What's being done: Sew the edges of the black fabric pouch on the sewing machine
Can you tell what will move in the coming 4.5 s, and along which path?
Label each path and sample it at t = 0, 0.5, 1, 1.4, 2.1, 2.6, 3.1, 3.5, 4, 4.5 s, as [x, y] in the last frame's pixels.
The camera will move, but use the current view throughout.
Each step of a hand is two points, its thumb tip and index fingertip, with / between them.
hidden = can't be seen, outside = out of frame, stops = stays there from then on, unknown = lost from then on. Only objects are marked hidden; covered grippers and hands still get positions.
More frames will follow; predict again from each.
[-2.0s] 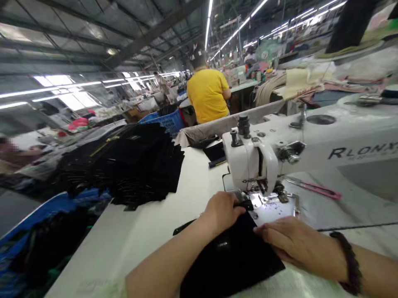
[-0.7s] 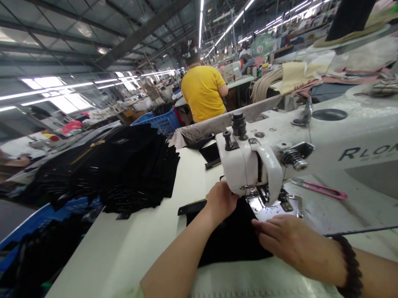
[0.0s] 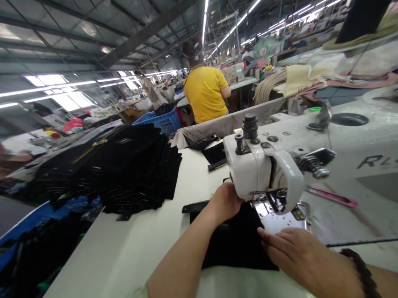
black fabric zipper pouch: [231, 235] [230, 233] [230, 235] [227, 221] [223, 219] [223, 220] [223, 219] [223, 218] [222, 208] [222, 211]
left hand: [242, 196]/[247, 195] [241, 195]/[246, 196] [242, 196]/[247, 195] [238, 188]/[243, 188] [252, 231]/[258, 228] [254, 234]/[256, 228] [261, 245]/[264, 240] [259, 248]/[264, 240] [255, 228]/[259, 228] [260, 235]/[261, 235]
right hand: [284, 252]/[264, 255] [281, 243]/[264, 248] [280, 246]/[262, 249] [272, 230]/[257, 230] [270, 212]/[273, 214] [280, 256]/[265, 247] [272, 249]/[280, 261] [277, 256]/[281, 263] [272, 244]/[264, 237] [271, 247]/[273, 246]

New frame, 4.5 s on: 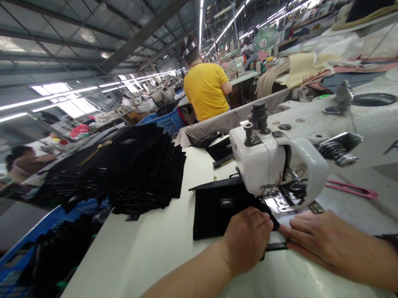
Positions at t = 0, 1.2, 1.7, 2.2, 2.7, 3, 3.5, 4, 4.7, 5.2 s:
black fabric zipper pouch: [231, 207] [228, 197] [225, 189] [224, 189] [260, 263] [263, 265] [258, 256] [263, 267] [269, 277] [267, 276]
left hand: [272, 230]/[273, 230] [266, 222]/[269, 221] [258, 207]/[259, 207] [256, 204]/[258, 204] [266, 254]/[267, 237] [286, 260]/[274, 223] [274, 248]/[271, 221] outside outside outside
right hand: [285, 242]/[287, 241] [285, 238]/[273, 226] [283, 237]/[274, 226] [282, 237]/[272, 224] [292, 255]/[284, 247] [296, 263]/[300, 269] [298, 258]/[297, 270] outside outside unknown

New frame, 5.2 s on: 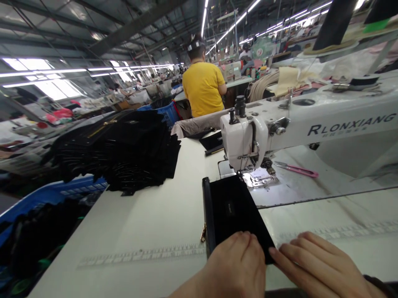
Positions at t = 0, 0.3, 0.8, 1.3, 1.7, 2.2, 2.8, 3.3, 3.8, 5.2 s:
black fabric zipper pouch: [235, 215] [233, 211] [227, 188] [223, 172] [220, 167] [219, 166] [213, 201] [218, 208] [220, 208] [218, 201]
left hand: [263, 262]/[264, 252] [259, 255]/[261, 243] [247, 221]/[250, 213] [239, 203]/[242, 192] [236, 190]/[238, 184] [236, 187]/[237, 183] [236, 209]/[233, 208] [246, 213]/[245, 203] [239, 200]/[239, 195] [246, 215]/[248, 201]

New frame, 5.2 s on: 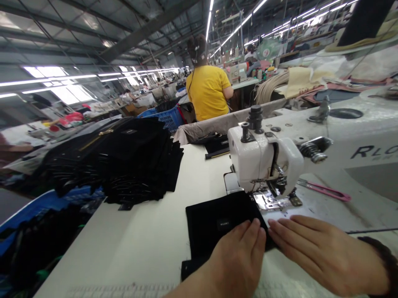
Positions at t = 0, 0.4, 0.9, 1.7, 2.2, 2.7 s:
black fabric zipper pouch: [226, 230] [226, 228] [222, 207] [223, 205] [223, 203] [221, 192]
left hand: [262, 252]/[263, 232] [266, 251]/[266, 235] [252, 228]/[257, 214] [253, 233]/[254, 219] [250, 228]/[252, 221] unknown
right hand: [299, 252]/[271, 244] [301, 255]/[276, 253] [281, 218]/[264, 215] [284, 220]/[266, 217] [283, 218]/[263, 222] [273, 203]/[260, 208]

